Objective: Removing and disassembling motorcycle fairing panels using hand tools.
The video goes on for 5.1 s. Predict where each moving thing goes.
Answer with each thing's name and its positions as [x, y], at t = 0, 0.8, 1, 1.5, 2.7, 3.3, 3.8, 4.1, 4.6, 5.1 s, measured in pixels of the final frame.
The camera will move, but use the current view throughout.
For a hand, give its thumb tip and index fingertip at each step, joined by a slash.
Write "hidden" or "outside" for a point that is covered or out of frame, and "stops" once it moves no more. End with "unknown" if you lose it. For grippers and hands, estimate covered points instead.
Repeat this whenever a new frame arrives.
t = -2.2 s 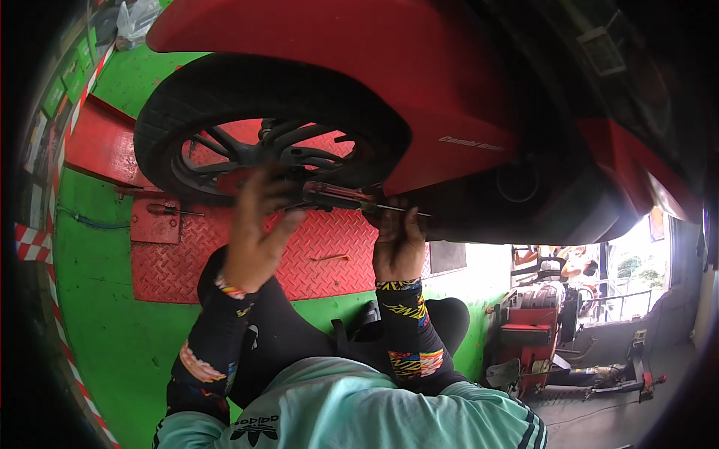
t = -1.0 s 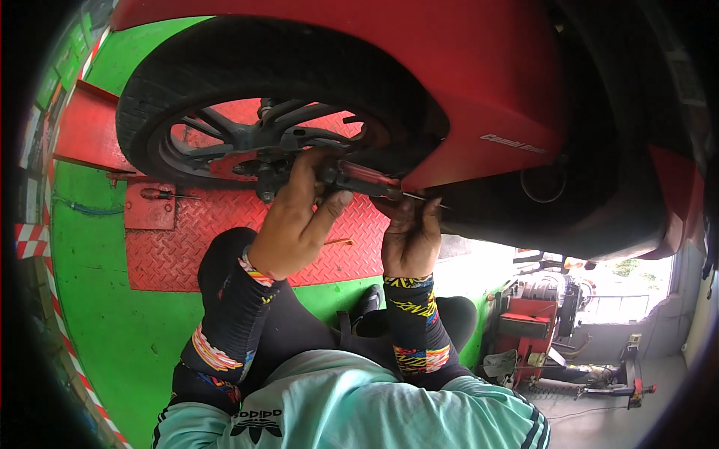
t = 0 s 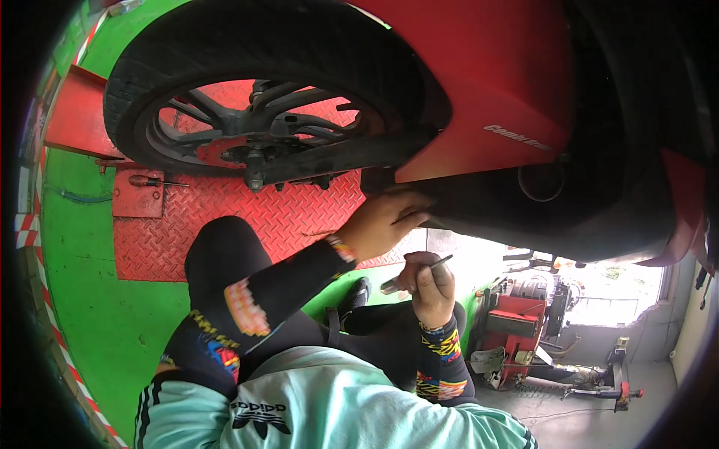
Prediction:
red-handled screwdriver: [416, 273] [460, 301] [473, 301] [470, 297] [464, 279] [464, 283] [463, 280] [460, 275] [456, 267] [456, 275]
left hand: [423, 218]/[426, 208] [433, 209]/[434, 196] [429, 206]/[436, 192] [429, 198]/[433, 185] [406, 179]/[408, 169] [397, 175]/[392, 166] [391, 173]/[390, 163] [389, 172]/[389, 160] [404, 180]/[398, 163] [399, 174]/[396, 164]
right hand: [424, 266]/[405, 258] [473, 292]/[459, 278] [485, 288]/[470, 274] [488, 279]/[472, 266] [478, 258]/[465, 248] [477, 261]/[465, 252] [478, 259]/[468, 250] [474, 256]/[465, 248] [471, 247]/[461, 239] [473, 255]/[463, 247]

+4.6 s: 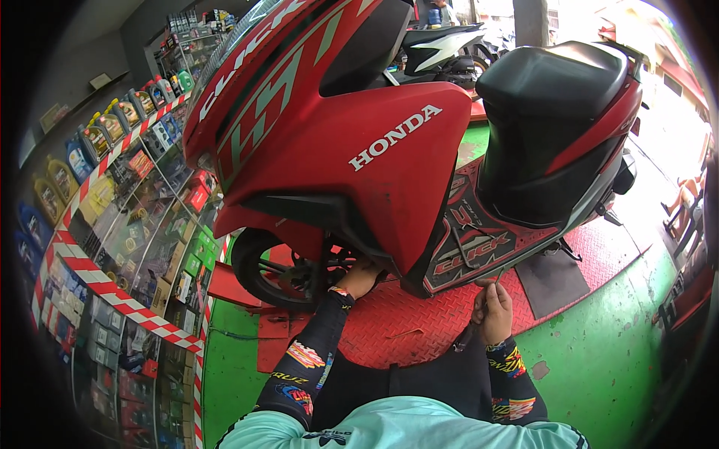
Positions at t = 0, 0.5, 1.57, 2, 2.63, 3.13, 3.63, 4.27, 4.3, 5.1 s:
red-handled screwdriver: [479, 311] [489, 318] [492, 304] [511, 274] [484, 237] [471, 210] [468, 216] stops
left hand: [386, 264]/[388, 257] [381, 262]/[384, 258] [380, 263]/[382, 262] [381, 268]/[386, 267] [382, 265]/[388, 260] [380, 270]/[385, 262] [371, 272]/[374, 268] [368, 270]/[367, 272] [369, 270]/[369, 273] [377, 267]/[376, 274]
right hand: [493, 285]/[479, 284] [507, 291]/[493, 290] [507, 281]/[493, 280] [512, 268]/[509, 254] [485, 265]/[492, 248] [483, 227]/[487, 210] [479, 223]/[489, 208] stops

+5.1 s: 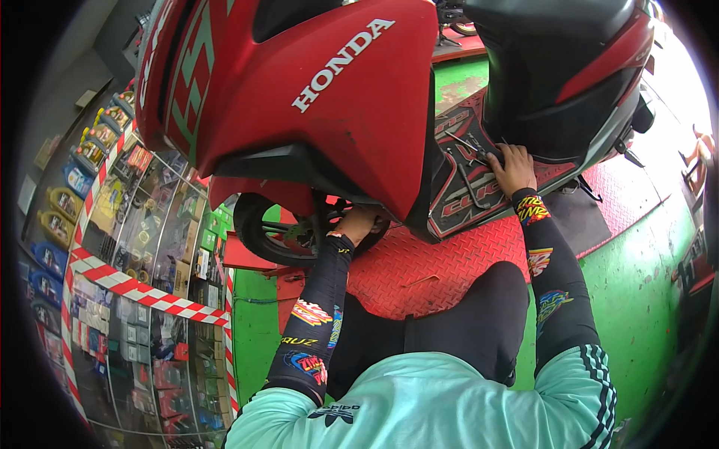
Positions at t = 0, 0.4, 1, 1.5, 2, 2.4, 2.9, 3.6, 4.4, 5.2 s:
orange plastic pry tool: [415, 283] [415, 283] [415, 283] [415, 283] [425, 271] [437, 258] [459, 232] [419, 225] [422, 187] [432, 158]
red Honda side fairing panel: [337, 107] [337, 107] [337, 107] [337, 107] [337, 107] [337, 107] [337, 107] [357, 118] [385, 118] [387, 121]
left hand: [382, 213]/[382, 221] [417, 273]/[415, 273] [380, 232]/[345, 212] [397, 204]/[357, 190] [397, 208]/[352, 186] [390, 211]/[351, 184] [387, 211]/[346, 184] [380, 209]/[343, 184] [393, 216]/[340, 179] [388, 218]/[348, 187]
right hand: [491, 157]/[501, 145] [487, 217]/[484, 212] [481, 184]/[473, 171] [461, 240]/[462, 236] [418, 289]/[415, 283] [421, 265]/[415, 261] [471, 220]/[468, 218] [419, 216]/[403, 223] [415, 195]/[428, 216] [427, 172]/[435, 182]

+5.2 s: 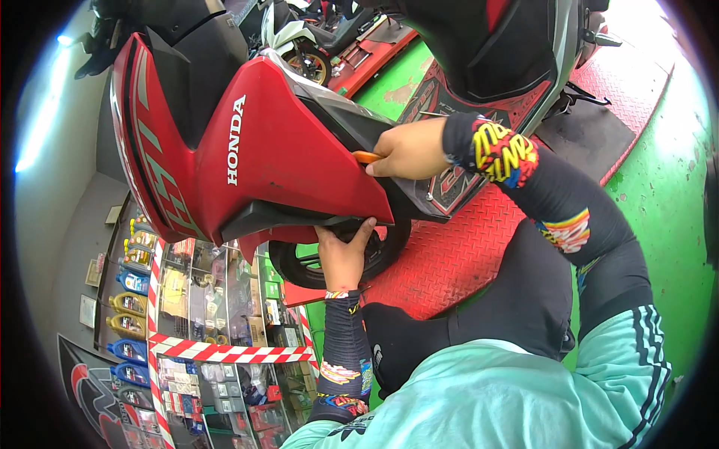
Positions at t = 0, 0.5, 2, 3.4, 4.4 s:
orange plastic pry tool: [368, 158] [366, 155] [333, 114] [304, 162] [298, 159]
red Honda side fairing panel: [286, 163] [296, 157] [308, 171] [269, 106] [257, 83]
left hand: [372, 222]/[332, 210] [277, 96]/[234, 71] [284, 53]/[255, 55] [228, 123]/[236, 111] [232, 135]/[238, 116]
right hand: [370, 173]/[393, 174] [369, 171]/[381, 164] [347, 128]/[345, 114] [315, 158]/[324, 149] [326, 117]/[331, 123]

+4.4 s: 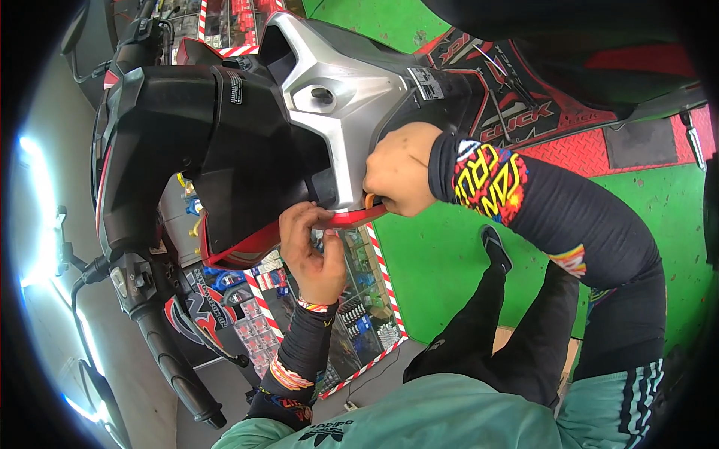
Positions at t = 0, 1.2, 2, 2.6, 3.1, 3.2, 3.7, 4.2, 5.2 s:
orange plastic pry tool: [370, 201] [374, 217] [389, 215] [389, 212] [406, 202] [360, 214] [276, 226] [275, 228] [283, 252]
red Honda side fairing panel: [339, 219] [344, 223] [342, 224] [336, 221] [311, 221] [311, 221] [292, 224] [281, 221] [294, 220]
left hand: [330, 236]/[324, 217] [325, 250]/[324, 221] [331, 242]/[324, 223] [341, 252]/[326, 229] [334, 270]/[311, 251] [307, 283]/[282, 279] [246, 252]/[209, 214] [249, 252]/[220, 201] [257, 258]/[217, 207]
right hand: [393, 200]/[395, 191] [354, 251]/[378, 219] [389, 234]/[398, 220] [396, 243]/[399, 221] [410, 228]/[413, 201] [376, 237]/[372, 209] [305, 252]/[293, 221] [300, 247]/[291, 220] [281, 289]/[288, 232]

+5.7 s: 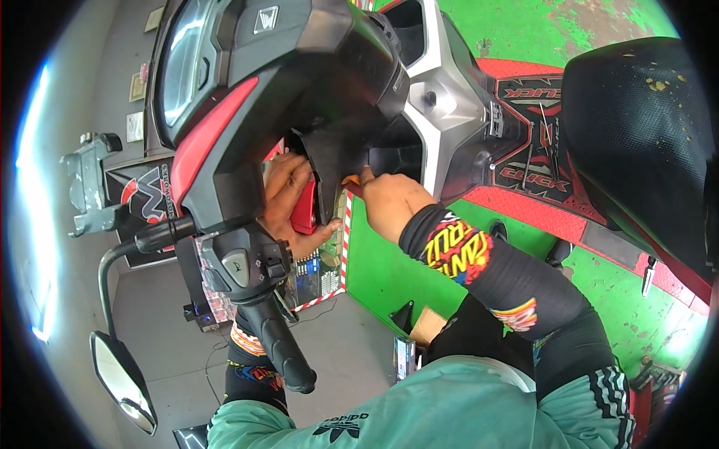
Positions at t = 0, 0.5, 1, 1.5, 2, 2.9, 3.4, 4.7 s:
orange plastic pry tool: [353, 181] [348, 191] [343, 190] [337, 194] [352, 200] [390, 169] [387, 167] [353, 193]
red Honda side fairing panel: [354, 190] [369, 198] [367, 194] [362, 194] [370, 198] [367, 203] [377, 195] [367, 197]
left hand: [330, 226]/[312, 165] [330, 226]/[310, 165] [328, 227]/[306, 169] [329, 226]/[296, 166] [333, 224]/[293, 165] [342, 231]/[296, 166] [305, 219]/[299, 200] [304, 217]/[272, 200]
right hand: [377, 205]/[373, 168] [358, 223]/[361, 185] [364, 224]/[360, 186] [324, 229]/[349, 190] [347, 234]/[370, 191] [392, 179]/[397, 159] [388, 185]/[393, 173] [382, 196]/[372, 179]

